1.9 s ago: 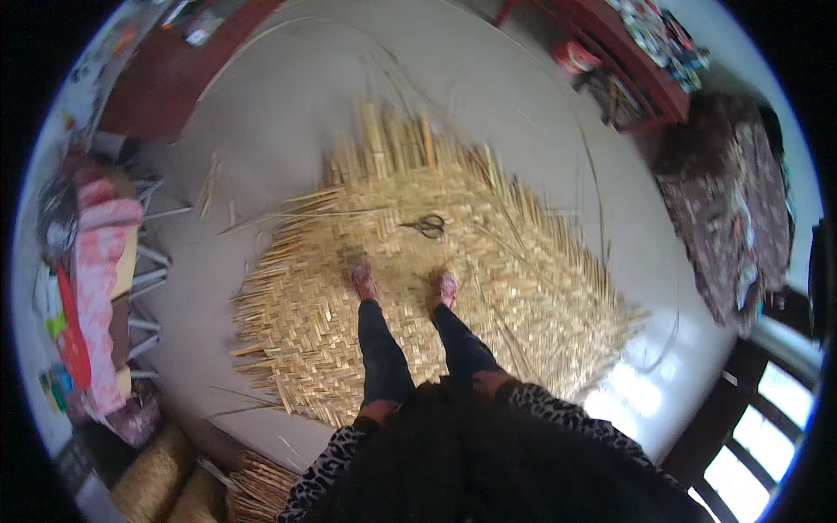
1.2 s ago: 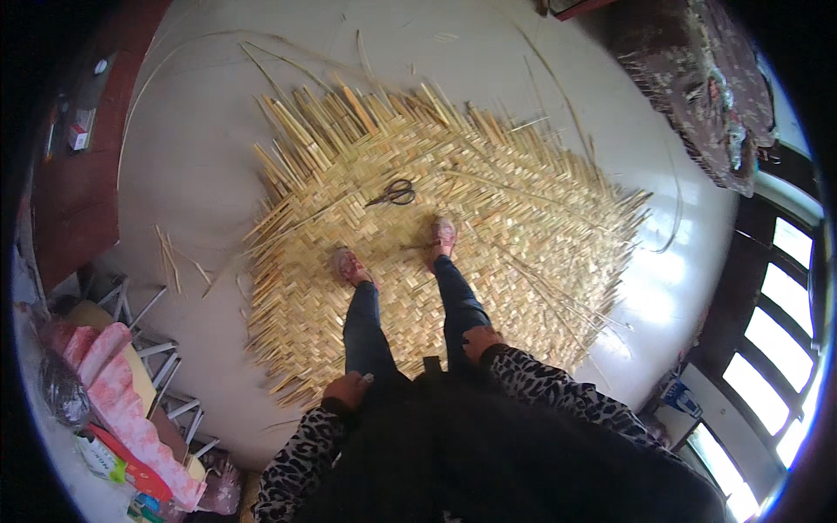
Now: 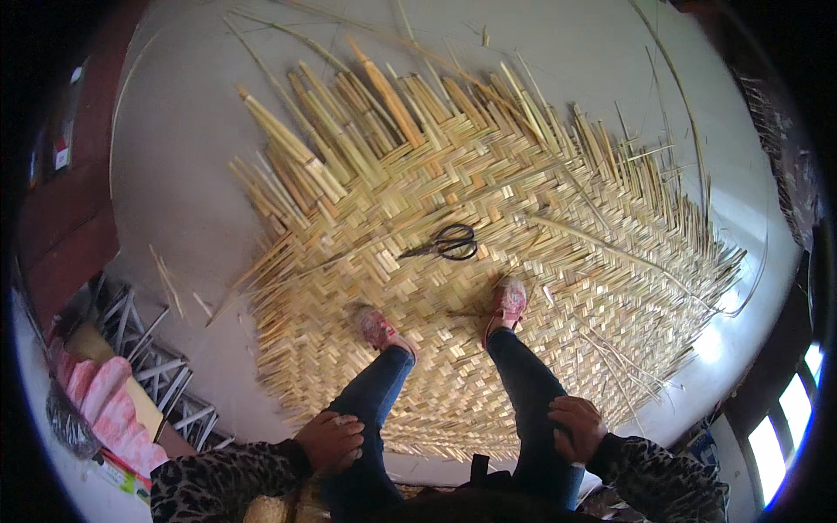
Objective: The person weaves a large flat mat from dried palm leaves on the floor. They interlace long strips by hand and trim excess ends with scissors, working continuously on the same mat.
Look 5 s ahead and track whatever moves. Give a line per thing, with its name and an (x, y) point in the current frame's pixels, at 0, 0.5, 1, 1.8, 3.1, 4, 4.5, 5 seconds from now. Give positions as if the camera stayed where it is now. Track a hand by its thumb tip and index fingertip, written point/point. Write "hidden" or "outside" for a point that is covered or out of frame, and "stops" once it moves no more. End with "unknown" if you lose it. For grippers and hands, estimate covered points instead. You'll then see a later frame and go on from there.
long dried palm strip: (451, 68) (451, 68) (495, 107) (486, 156) (438, 168) (312, 211) (304, 180) (297, 164)
left hand: (356, 457)/(362, 441) (338, 424)/(341, 409) (326, 351)/(322, 335) (402, 149)/(414, 140) (315, 189)/(325, 173) (249, 302)/(248, 298) (303, 221)/(309, 228) (303, 168)/(303, 172)
right hand: (559, 434)/(555, 416) (562, 409)/(555, 388) (548, 157)/(555, 146) (546, 177)/(556, 169) (565, 174)/(550, 168) (391, 151)/(383, 151) (357, 137)/(345, 139) (339, 113)/(339, 112)

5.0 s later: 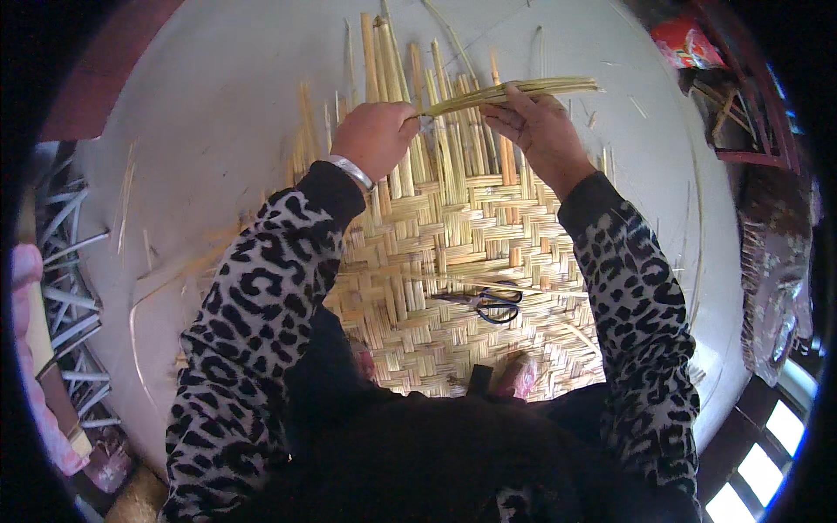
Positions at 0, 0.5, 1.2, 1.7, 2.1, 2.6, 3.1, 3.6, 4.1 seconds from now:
long dried palm strip: (399, 120) (352, 118) (326, 138) (353, 136) (356, 137) (360, 136) (361, 139) (366, 143) (367, 153)
left hand: (418, 122)/(406, 130) (371, 108)/(382, 110) (336, 138)/(338, 138) (358, 141)/(360, 140) (357, 141)/(354, 133) (364, 153)/(369, 142) (363, 145)/(363, 146) (365, 147)/(363, 152) (360, 161)/(353, 163)
right hand: (516, 90)/(498, 93) (563, 159)/(561, 176) (432, 133)/(435, 132) (418, 119)/(426, 127) (408, 118)/(412, 123) (411, 100)/(401, 100) (424, 80)/(416, 74) (418, 102)/(414, 73) (496, 124)/(490, 121)

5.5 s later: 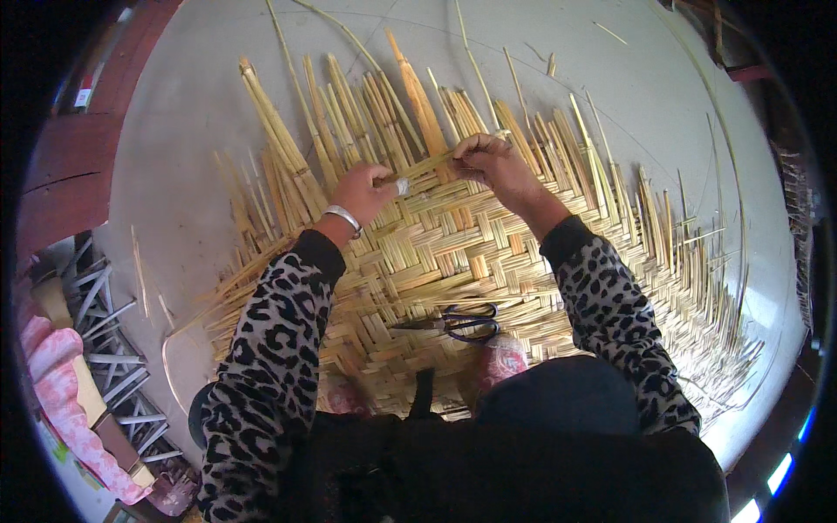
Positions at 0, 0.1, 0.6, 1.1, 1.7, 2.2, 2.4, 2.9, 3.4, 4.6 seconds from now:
long dried palm strip: (379, 183) (387, 180) (376, 166) (373, 165) (388, 172) (385, 178) (388, 179) (392, 178) (398, 184) (422, 166)
left hand: (396, 185)/(386, 176) (397, 182)/(384, 179) (384, 170)/(373, 174) (380, 170)/(371, 175) (393, 173)/(385, 171) (392, 174)/(388, 170) (387, 179)/(381, 164) (406, 212)/(398, 177) (410, 210)/(408, 180) (472, 143)/(459, 144)
right hand: (466, 154)/(455, 153) (461, 147)/(449, 146) (420, 132)/(436, 121) (415, 145)/(424, 135) (414, 141)/(416, 134) (470, 133)/(467, 127) (477, 144)/(475, 137) (480, 131)/(480, 125) (491, 151)/(491, 139) (482, 111)/(489, 123)

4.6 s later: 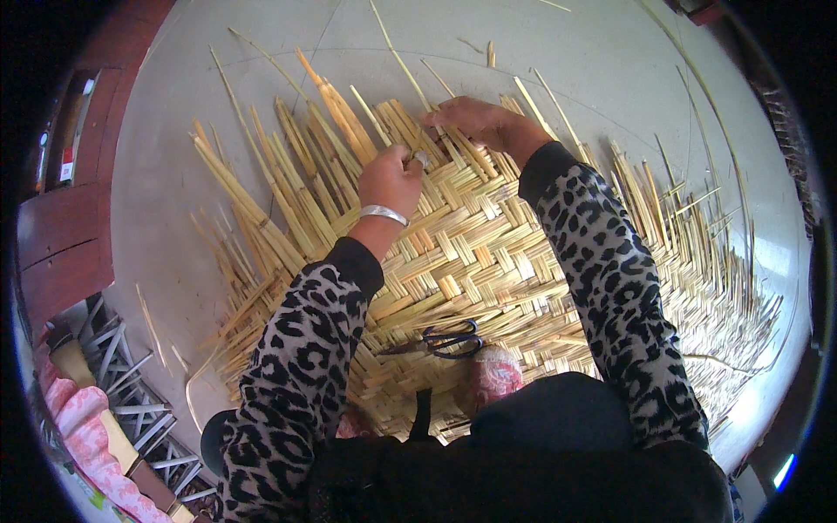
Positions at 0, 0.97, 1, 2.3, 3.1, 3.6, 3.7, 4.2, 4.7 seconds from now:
long dried palm strip: (373, 196) (376, 200) (376, 200) (360, 220) (360, 220) (360, 220) (360, 220) (360, 220) (283, 271)
left hand: (419, 160)/(408, 163) (422, 165)/(418, 159) (422, 164)/(419, 158) (424, 244)/(434, 210) (433, 248)/(444, 210) (399, 248)/(376, 213) (399, 249)/(375, 214) (400, 262)/(377, 223) (253, 317)/(248, 297)
right hand: (425, 124)/(439, 133) (435, 143)/(435, 130) (436, 142)/(436, 129) (436, 138)/(438, 116) (459, 202)/(452, 192) (441, 197)/(422, 173) (442, 197)/(424, 174) (440, 241)/(422, 219) (453, 357)/(434, 343)

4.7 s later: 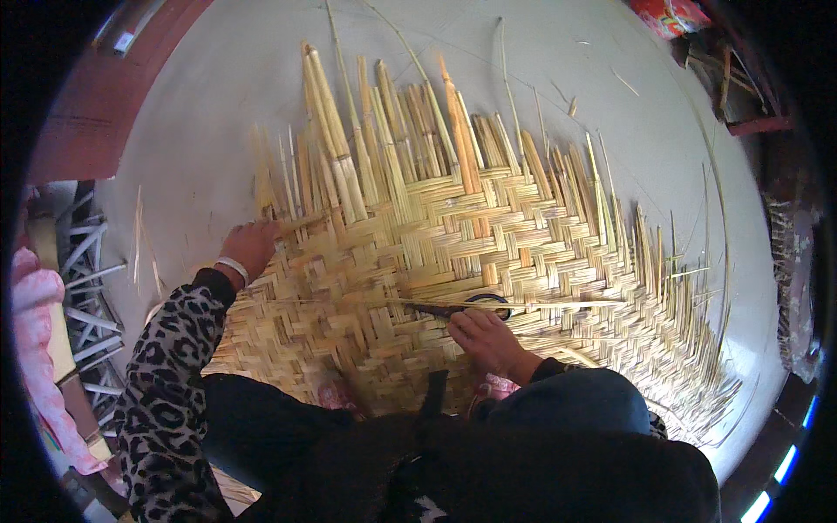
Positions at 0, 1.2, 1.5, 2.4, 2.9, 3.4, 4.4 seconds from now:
black scissors: (464, 310) (363, 254) (258, 303) (214, 305) (337, 370) stops
long dried palm strip: (307, 222) (280, 224) (258, 239) (263, 237) hidden hidden hidden
short palm strip piece: hidden hidden hidden (180, 296) (260, 238) (281, 232) (286, 165)
left hand: (274, 249)/(276, 229) (235, 248)/(226, 256) (216, 269)/(216, 266) (203, 272)/(206, 279) (274, 252)/(277, 236) (275, 238)/(276, 231) (291, 187)/(284, 177)
right hand: (467, 344)/(454, 326) (375, 276)/(392, 245) (266, 300)/(289, 292) (231, 295)/(245, 297) (341, 286)/(340, 275) (332, 213)/(336, 205) (334, 204)/(338, 202)

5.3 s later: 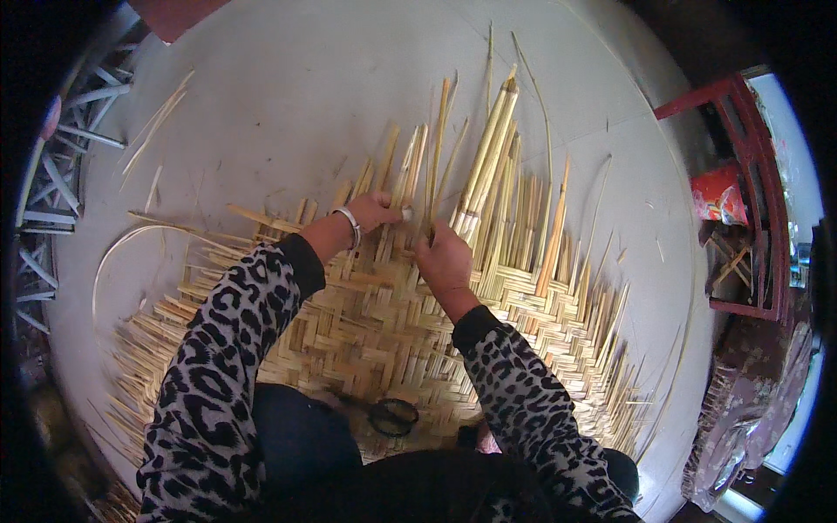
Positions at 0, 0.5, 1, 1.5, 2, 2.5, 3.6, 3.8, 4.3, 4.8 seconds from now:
short palm strip piece: (435, 163) (363, 182) (364, 195) (366, 231) (370, 238) (368, 236) (369, 242) (369, 243) (355, 244) (355, 244)
left hand: (409, 217)/(402, 220) (377, 204)/(383, 195) (353, 204)/(358, 184) (357, 226)/(344, 222) (353, 232)/(341, 232) (352, 226)/(343, 225) (354, 232)/(344, 229) (352, 231)/(342, 228) (330, 268)/(333, 253) (308, 273)/(310, 257)
right hand: (421, 237)/(431, 233) (410, 243)/(417, 233) (411, 242)/(412, 233) (427, 246)/(423, 239) (430, 262)/(420, 252) (424, 261)/(422, 245) (429, 288)/(431, 273) (427, 266)/(438, 259) (423, 272)/(424, 248) (399, 321)/(404, 308)

